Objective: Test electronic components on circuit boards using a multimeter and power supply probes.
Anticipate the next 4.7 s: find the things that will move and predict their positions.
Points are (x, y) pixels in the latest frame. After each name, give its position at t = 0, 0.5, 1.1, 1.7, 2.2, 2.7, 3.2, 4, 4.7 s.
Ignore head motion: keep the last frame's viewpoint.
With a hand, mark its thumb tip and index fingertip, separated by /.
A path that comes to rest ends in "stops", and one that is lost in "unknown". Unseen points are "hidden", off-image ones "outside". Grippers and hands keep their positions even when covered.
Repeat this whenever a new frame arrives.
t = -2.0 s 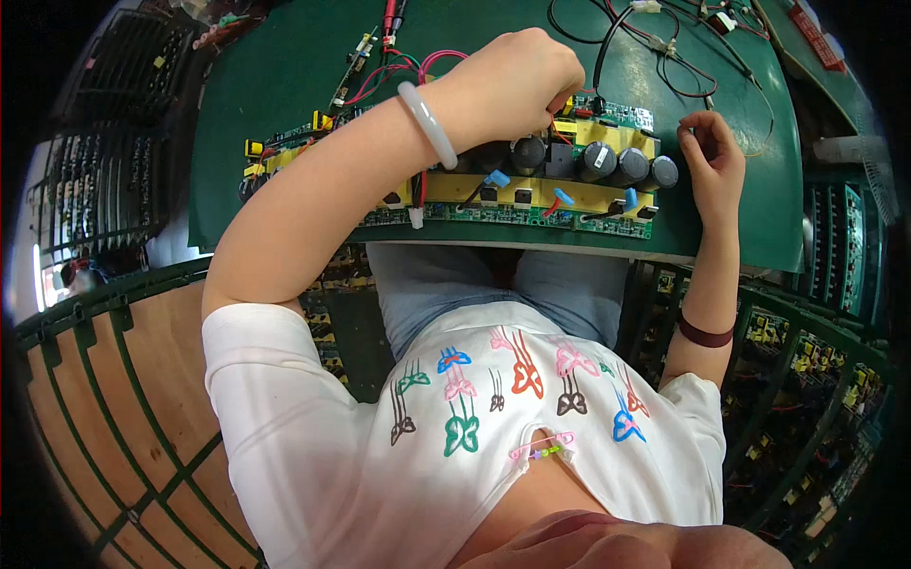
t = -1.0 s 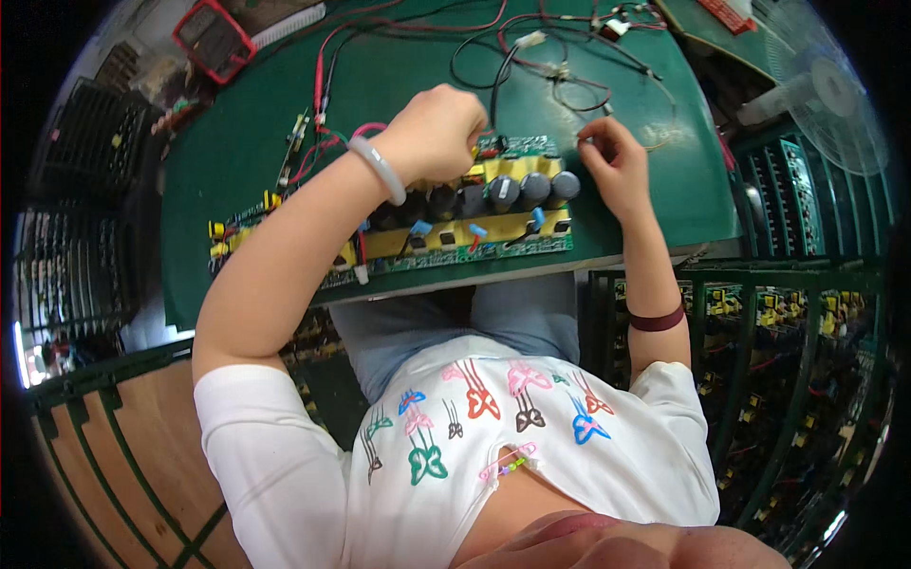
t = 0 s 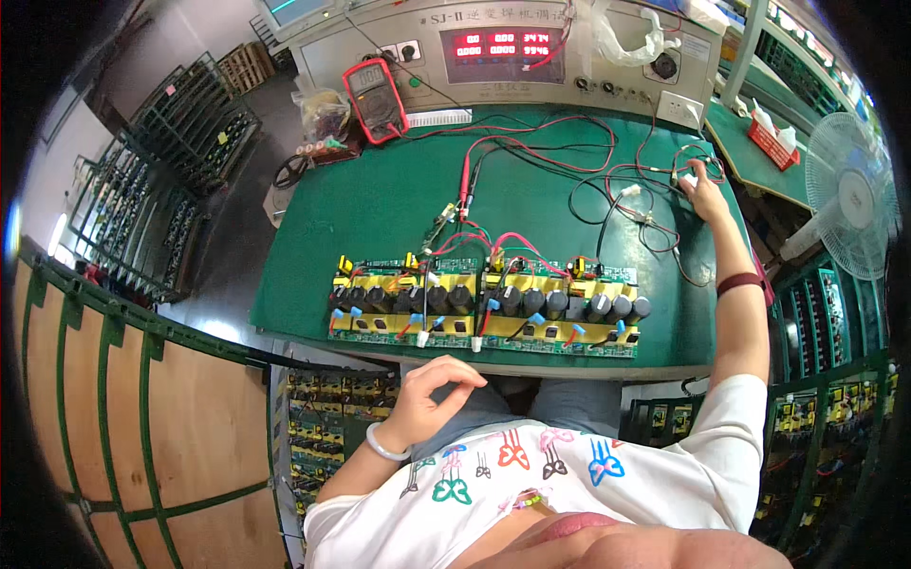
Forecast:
black oscilloscope probe with yellow ground lead: (703, 229) (712, 249) (690, 319) (654, 344) (646, 349) (649, 352) (649, 359) (664, 363) (666, 358)
left hand: (469, 389)/(477, 384) (596, 410)/(624, 342) (533, 428)/(551, 422) (566, 379)/(582, 366) (564, 369)/(584, 357) (571, 362)/(587, 351) (575, 367)/(583, 353) stops
right hand: (680, 181)/(685, 167) (696, 242)/(697, 244) (680, 327)/(684, 314) (628, 349)/(644, 339) (625, 350)/(641, 343) (623, 349)/(641, 346) (627, 353)/(643, 351) (643, 355)/(660, 355) (646, 352)/(659, 350)

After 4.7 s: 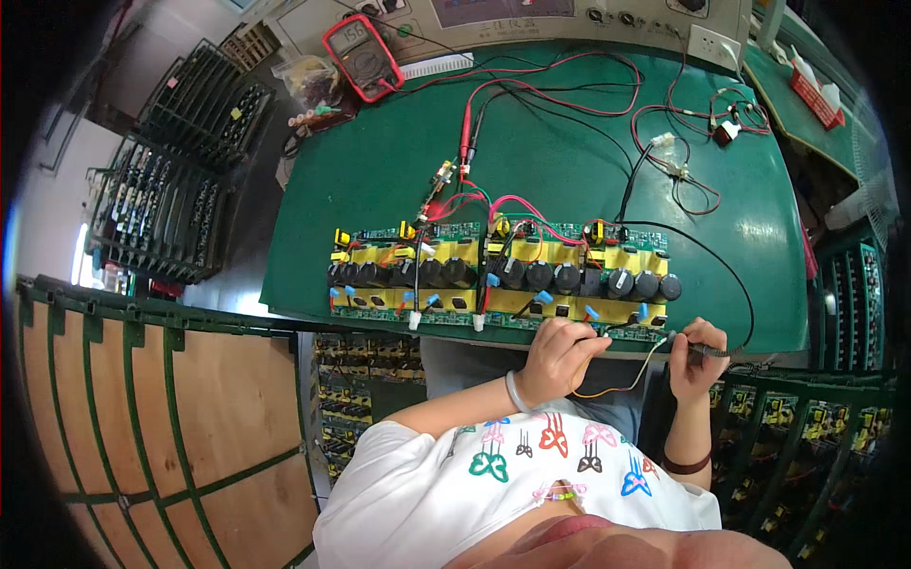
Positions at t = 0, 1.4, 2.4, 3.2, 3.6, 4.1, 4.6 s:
black oscilloscope probe with yellow ground lead: (699, 349) (693, 207) (674, 206) (670, 199) (726, 161) hidden hidden
small black and white power switch: (726, 132) (726, 132) (726, 132) (726, 132) (726, 132) (713, 118) (721, 126)
left hand: (593, 350)/(604, 341) (593, 359)/(605, 350) (589, 355)/(602, 346) (591, 349)/(604, 341) (657, 392)/(668, 382) (687, 390)/(709, 376) (588, 383)/(612, 370)
right hand: (678, 335)/(692, 336) (679, 212)/(687, 202) (653, 214)/(665, 203) (651, 212)/(662, 199) (714, 171)/(722, 175) (708, 124)/(711, 112) (723, 143)/(734, 115)

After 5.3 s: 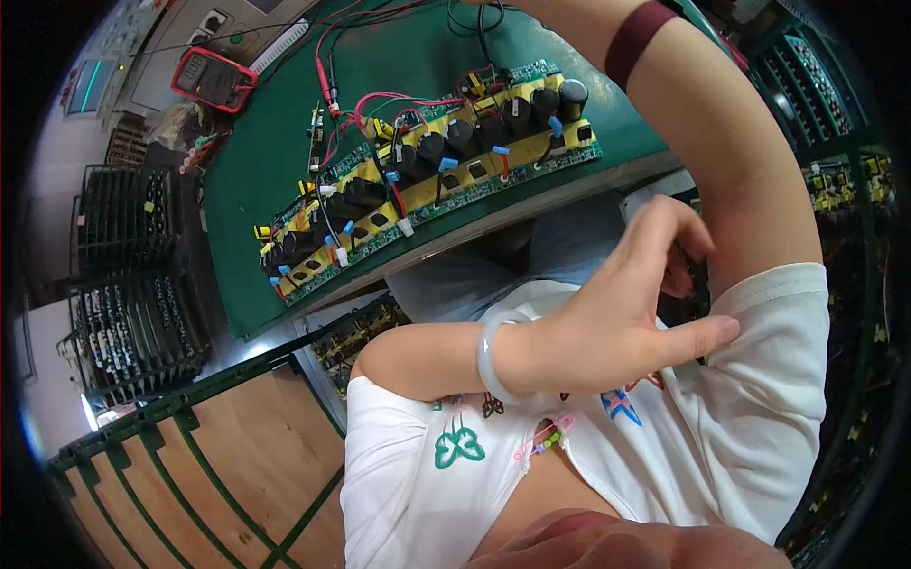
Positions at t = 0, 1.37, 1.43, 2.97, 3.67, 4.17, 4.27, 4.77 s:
left hand: (709, 331)/(706, 240) (662, 517)/(690, 538) (663, 512)/(698, 536) (654, 493)/(697, 516) (665, 370)/(712, 354) (478, 263)/(492, 239) (453, 240)/(466, 218) (407, 142)/(414, 120)
right hand: outside (442, 12)/(440, 6) (440, 14)/(437, 7) (490, 39)/(483, 30) outside (525, 66)/(512, 52) (515, 68)/(511, 59) (491, 54)/(507, 51)

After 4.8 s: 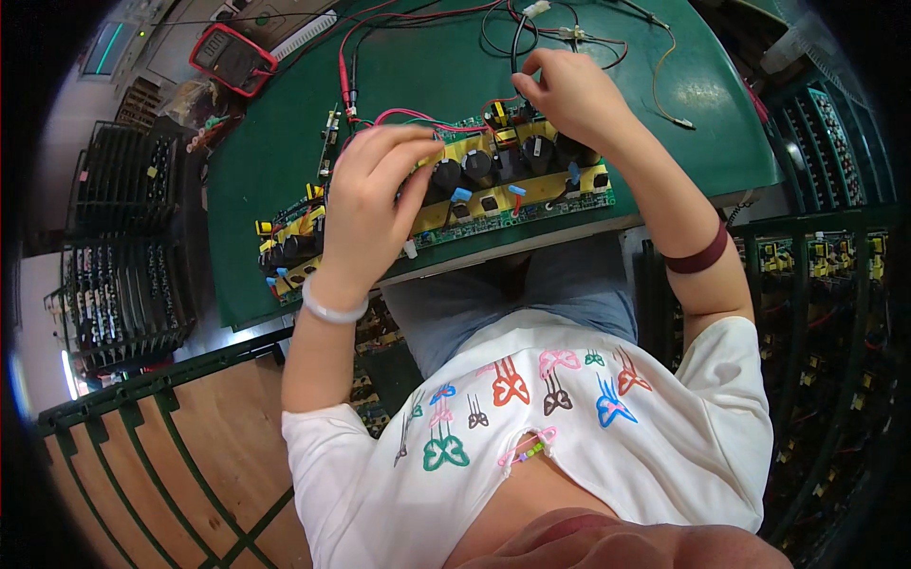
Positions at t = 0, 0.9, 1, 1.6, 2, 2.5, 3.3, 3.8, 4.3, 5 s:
white power connector on red and black leads: (538, 7) (538, 7) (538, 7) (548, 2) (571, 4) (542, 55) (450, 96) (458, 84) stops
black sleeved board cable with white plug: (515, 47) (512, 40) (515, 49) (526, 48) (538, 50) (470, 56) stops
small test circuit board with LED and pink wires: (330, 139) (330, 139) (330, 139) (330, 139) (330, 139) (330, 139) (307, 133) (303, 153) stops
left hand: (424, 166)/(435, 145) (479, 128)/(478, 119) (479, 130)/(477, 122) (475, 130)/(472, 123) (480, 134)/(469, 127) (467, 135)/(474, 131) (368, 168)/(367, 161) (384, 162)/(381, 157) (386, 163)/(383, 157) (394, 162)/(389, 159)
right hand: (519, 81)/(536, 80) (511, 73)/(522, 69) (523, 47)/(533, 47) (543, 11)/(542, 2) (570, 16)/outside (525, 59)/(535, 39) (445, 110)/(435, 95) (448, 96)/(441, 80) stops

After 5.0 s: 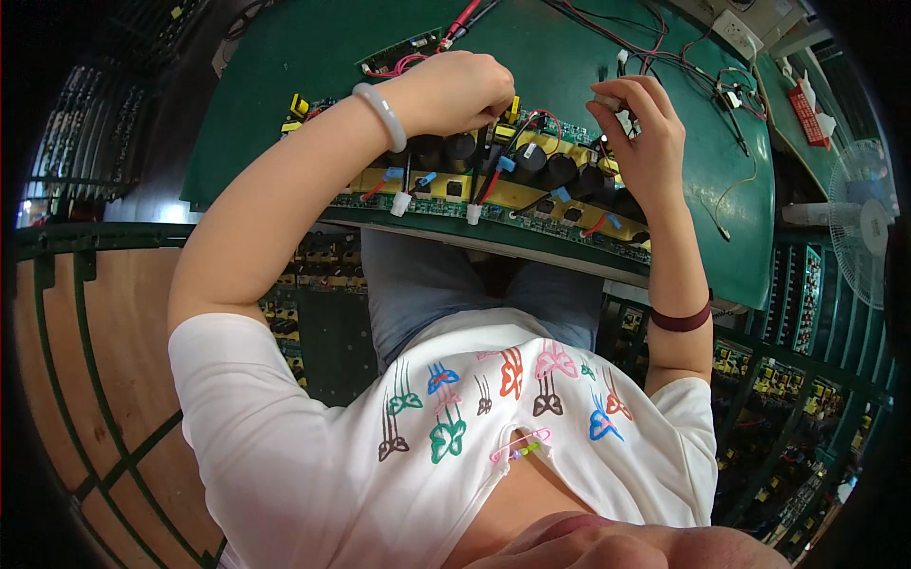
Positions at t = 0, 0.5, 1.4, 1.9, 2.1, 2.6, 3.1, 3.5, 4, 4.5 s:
white power connector on red and black leads: (609, 102) (645, 83) (657, 62) (673, 66) (666, 66) (663, 70) (652, 70) (657, 156) stops
black sleeved board cable with white plug: (480, 171) (483, 174) (564, 85) (561, 69) (557, 69) (563, 63) (560, 62) (579, 62) (593, 131) (593, 131)
left hand: (485, 116)/(482, 111) (487, 188)/(491, 157) (579, 77)/(583, 76) (604, 62)/(609, 50) (603, 63)/(613, 53) (597, 67)/(595, 59) (597, 69)/(593, 60) (596, 82)/(607, 53) (478, 269)/(506, 228) (420, 287)/(434, 270)
right hand: (593, 103)/(601, 87) (636, 88)/(647, 71) (635, 67)/(637, 49) (644, 66)/(657, 54) (641, 66)/(652, 52) (634, 69)/(646, 53) (622, 69)/(636, 56) (658, 59)/(665, 49) (710, 94)/(714, 87) (715, 97)/(716, 94)

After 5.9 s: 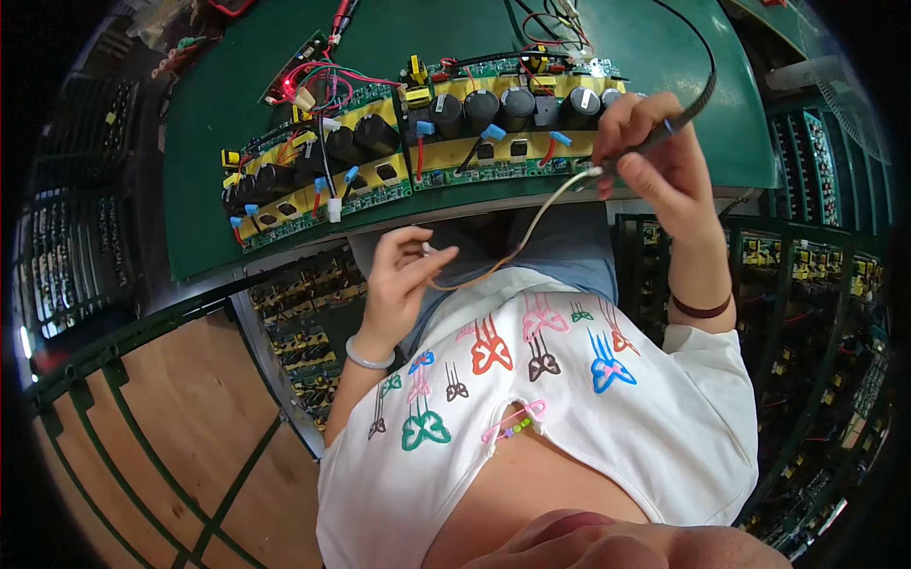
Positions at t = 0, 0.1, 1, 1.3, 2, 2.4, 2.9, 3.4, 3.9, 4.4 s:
black oscilloscope probe with yellow ground lead: (641, 147) (624, 167) (549, 206) (540, 199) (544, 202) (548, 204) (576, 198) (570, 199) (575, 195) (593, 201)
left hand: (430, 270)/(452, 250) (412, 257)/(425, 234) (455, 204)/(453, 198) (455, 198)/(454, 192) (465, 204)/(465, 193) (467, 207)/(466, 198) (459, 202)/(458, 196) (458, 203)/(456, 199) (466, 205)/(462, 197) (468, 206)/(464, 200)
right hand: (625, 163)/(634, 131) (588, 189)/(606, 159) (509, 201)/(527, 190) (504, 196)/(519, 183) (511, 192)/(527, 181) (515, 197)/(531, 185) (542, 183)/(560, 180) (537, 181)/(556, 181) (541, 182)/(558, 178) (555, 189)/(579, 182)

